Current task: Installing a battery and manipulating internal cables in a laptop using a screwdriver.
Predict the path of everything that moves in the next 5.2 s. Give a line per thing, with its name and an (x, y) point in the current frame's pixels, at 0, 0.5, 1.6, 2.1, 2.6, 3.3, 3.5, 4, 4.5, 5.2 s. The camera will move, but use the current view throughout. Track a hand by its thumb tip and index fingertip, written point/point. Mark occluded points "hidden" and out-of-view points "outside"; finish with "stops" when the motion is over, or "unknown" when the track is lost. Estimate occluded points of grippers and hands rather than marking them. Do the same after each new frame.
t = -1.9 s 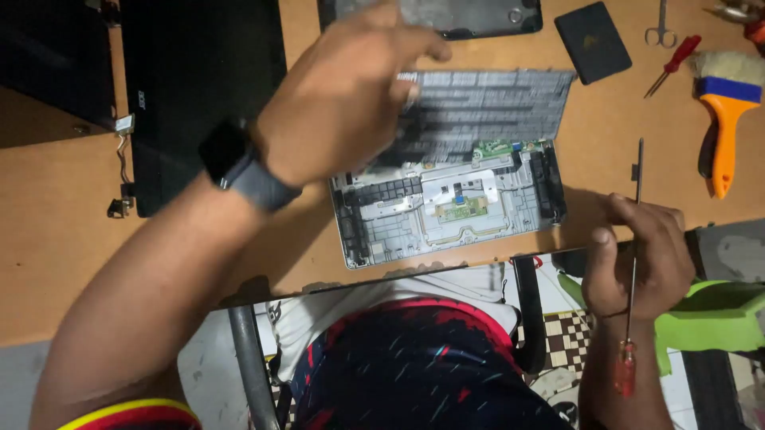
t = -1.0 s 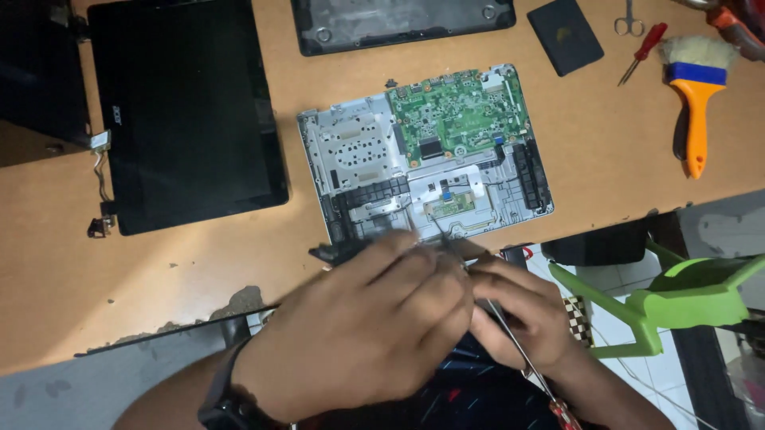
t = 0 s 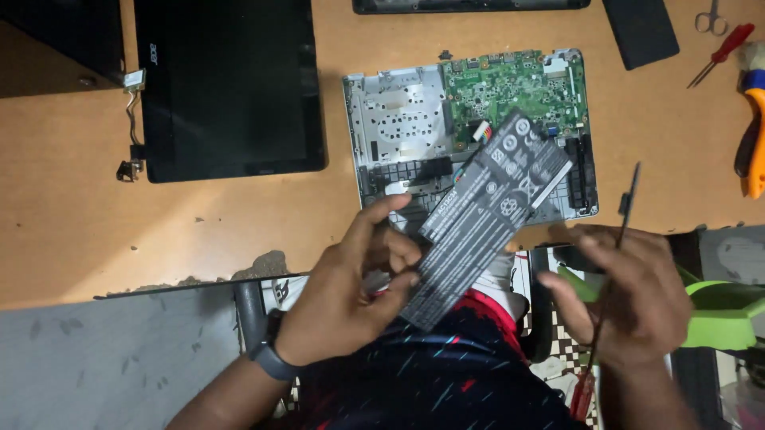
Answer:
flat black laptop battery: (480, 217) (458, 283) (461, 192) (462, 195) (459, 195) (471, 188) (475, 185) (487, 184) stops
long screwdriver with red handle: (606, 293) (505, 301) (516, 208) (512, 210) (505, 214) (520, 249) (550, 251) (584, 235) (590, 231) (599, 226)
left hand: (414, 281)/(405, 197) (408, 295)/(419, 214) (372, 227)/(371, 220) (371, 228)/(372, 217) (376, 233)/(371, 219) (389, 236)/(392, 210) (403, 237)/(402, 200) (421, 235)/(415, 187) (421, 237)/(416, 191) (418, 242)/(410, 202)
right hand: (541, 270)/(587, 245) (475, 321)/(453, 253) (495, 232)/(475, 160) (485, 238)/(471, 161) (477, 231)/(462, 160) (489, 248)/(490, 209) (522, 236)/(533, 193) (558, 219)/(580, 191) (571, 207)/(587, 189) (594, 203)/(599, 192)

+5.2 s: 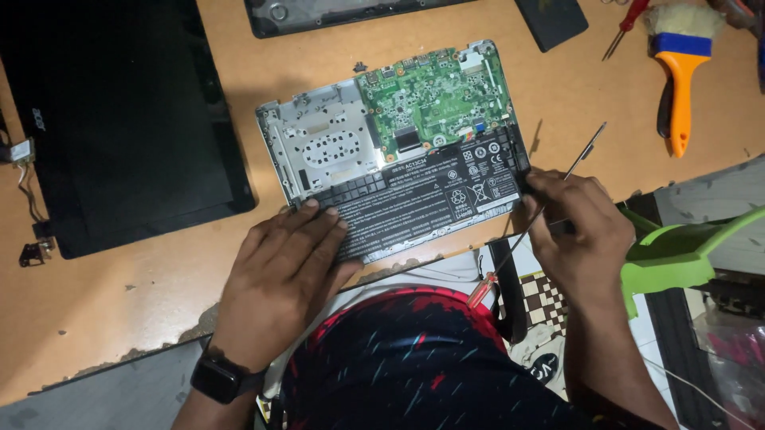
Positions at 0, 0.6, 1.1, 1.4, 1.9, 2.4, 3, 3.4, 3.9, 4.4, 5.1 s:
flat black laptop battery: (418, 198) (415, 201) (418, 202) (419, 202) (424, 197) (468, 177) (524, 163) (517, 167) (515, 176) (511, 184) (449, 174)
long screwdriver with red handle: (538, 215) (533, 186) (525, 192) (525, 189) (527, 190) (543, 200) (546, 177) (545, 173) (547, 175) (545, 179) (546, 189)
left hand: (362, 267)/(345, 229) (360, 265)/(345, 231) (361, 266)/(346, 230) (364, 264)/(347, 229) (365, 258)/(353, 224) (478, 212)/(468, 166) (538, 160)/(530, 121) (527, 147)/(525, 128) (508, 148)/(509, 141) (501, 210)/(517, 135) (465, 221)/(486, 198)
right hand: (530, 192)/(532, 182) (516, 155)/(528, 145) (524, 163)/(524, 156) (522, 157)/(517, 146) (527, 164)/(521, 145) (533, 169)/(548, 178) (533, 165)/(534, 149) (530, 159)/(532, 150) (531, 163)/(532, 154) (537, 161)/(528, 157) (528, 169)/(526, 160)

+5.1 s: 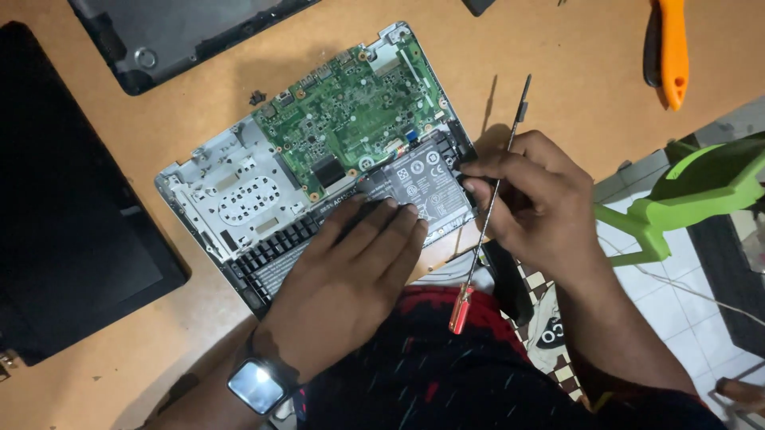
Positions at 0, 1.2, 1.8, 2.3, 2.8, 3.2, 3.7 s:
flat black laptop battery: (380, 203) (367, 223) (358, 226) stops
long screwdriver with red handle: (493, 203) (573, 208) (583, 198) (608, 190) (478, 332) (432, 386) (509, 62)
left hand: (400, 261)/(422, 228) (368, 318)/(360, 272) (285, 342)/(289, 308) (273, 348)/(276, 332) (252, 387)/(250, 364) (239, 357)/(232, 328) (176, 149)/(208, 137)
right hand: (468, 183)/(465, 171) (530, 153)/(521, 121) (525, 149)/(523, 114) (547, 137)/(539, 92) (443, 301)/(429, 280) (379, 359)/(388, 329) (469, 73)/(476, 58)

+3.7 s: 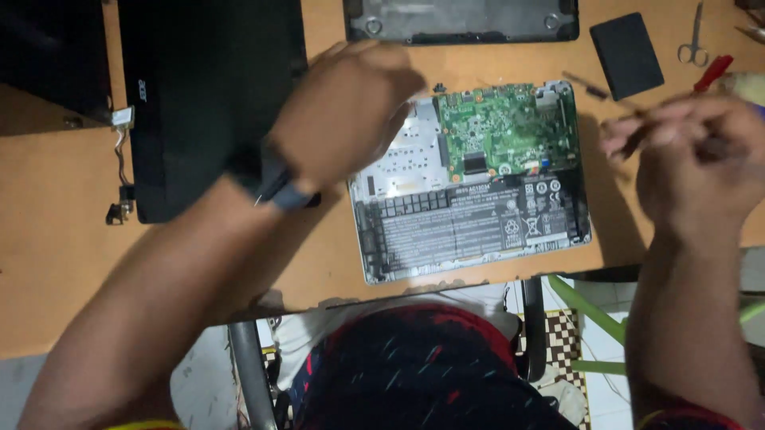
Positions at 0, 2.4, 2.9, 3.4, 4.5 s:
long screwdriver with red handle: (687, 131) hidden (626, 83) (623, 198) (586, 279)
tiny screw: hidden (420, 57) (412, 35) (408, 169) (402, 240)
left hand: (401, 98)/(423, 100) (416, 44)/(410, 62) (398, 47)/(398, 45) (400, 157)/(406, 146) (394, 240)/(412, 227)

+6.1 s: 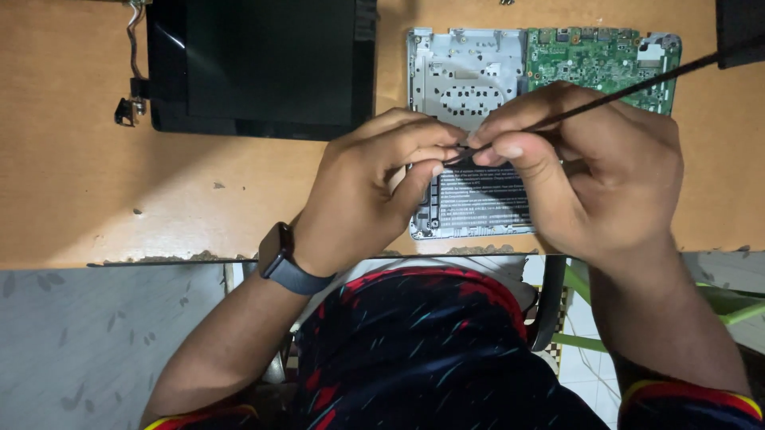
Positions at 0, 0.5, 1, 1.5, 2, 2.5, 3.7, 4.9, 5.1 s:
long screwdriver with red handle: (628, 92) (633, 83) (634, 95) (609, 218) (603, 211) (607, 208) (609, 231) (624, 266) (627, 266)
tiny screw: (447, 161) (446, 155) (445, 163) (431, 224) (428, 224) (429, 224) (429, 225) hidden hidden
left hand: (440, 161)/(457, 139) (438, 154)/(455, 134) (423, 140)/(445, 117) (415, 140)/(439, 116) (412, 144)/(438, 117) (414, 144)/(439, 119) (418, 152)/(442, 125) (473, 250)/(482, 238) (454, 228)/(478, 233)
right hand: (492, 133)/(484, 130) (491, 130)/(483, 122) (490, 141)/(490, 148) (494, 221)/(480, 226) (475, 217)/(468, 218) (482, 217)/(470, 216) (476, 227)/(469, 223) (481, 280)/(499, 236) (510, 274)/(513, 239)

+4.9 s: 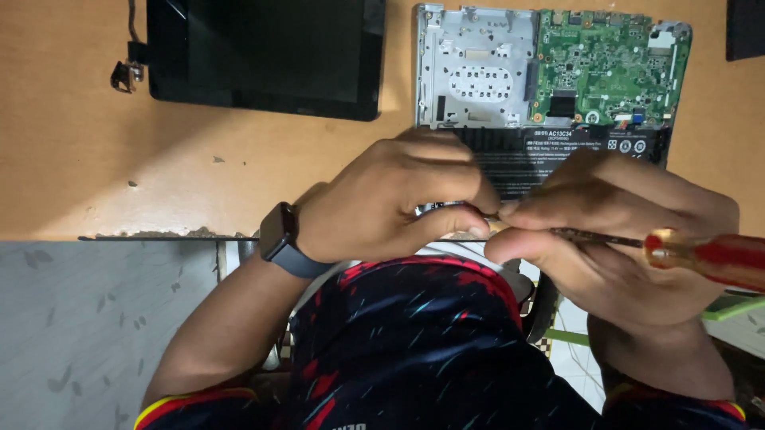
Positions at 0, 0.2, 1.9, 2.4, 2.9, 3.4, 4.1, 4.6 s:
long screwdriver with red handle: (639, 244) (644, 243) hidden hidden outside outside outside outside
left hand: (485, 226)/(492, 217) (467, 203)/(488, 212) (436, 43)/(486, 19) outside outside outside outside outside
right hand: (490, 259)/(511, 214) (520, 252)/(526, 215) unknown

